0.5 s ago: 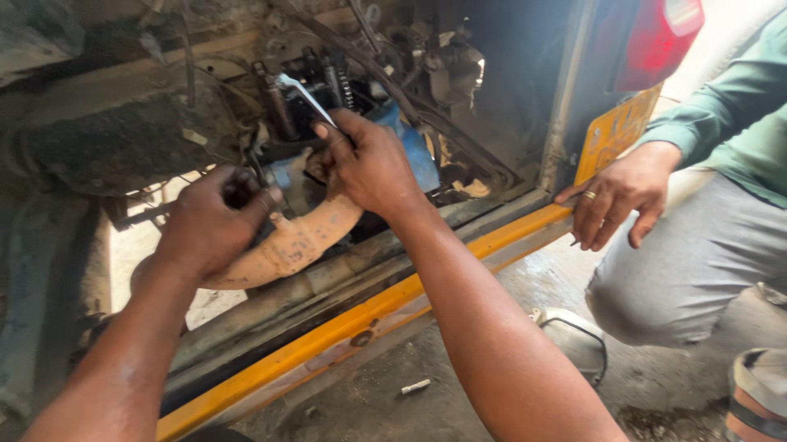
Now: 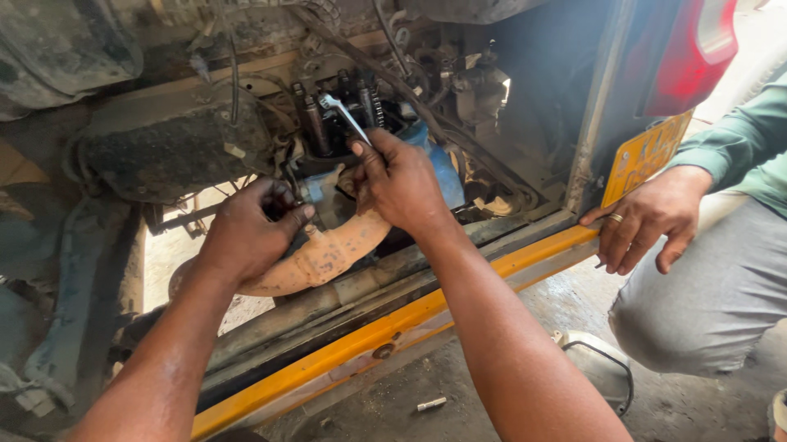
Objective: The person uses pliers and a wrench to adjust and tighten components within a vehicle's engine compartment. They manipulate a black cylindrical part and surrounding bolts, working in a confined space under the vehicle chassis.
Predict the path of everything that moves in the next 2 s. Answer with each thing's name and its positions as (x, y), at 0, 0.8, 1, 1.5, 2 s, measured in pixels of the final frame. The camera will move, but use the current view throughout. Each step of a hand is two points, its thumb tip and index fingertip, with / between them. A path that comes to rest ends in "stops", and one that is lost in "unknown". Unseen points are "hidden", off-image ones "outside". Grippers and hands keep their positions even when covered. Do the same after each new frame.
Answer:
silver metal wrench: (357, 128) (359, 132) (469, 77) (424, 176) (386, 145)
left hand: (307, 203)/(289, 209) (304, 199)/(287, 215) (299, 211)/(283, 206) (302, 210)/(292, 230) (301, 206)/(293, 229)
right hand: (355, 147)/(355, 154) (361, 146)/(363, 157) (434, 97)/(420, 97) (417, 146)/(404, 151) (380, 156)/(378, 163)

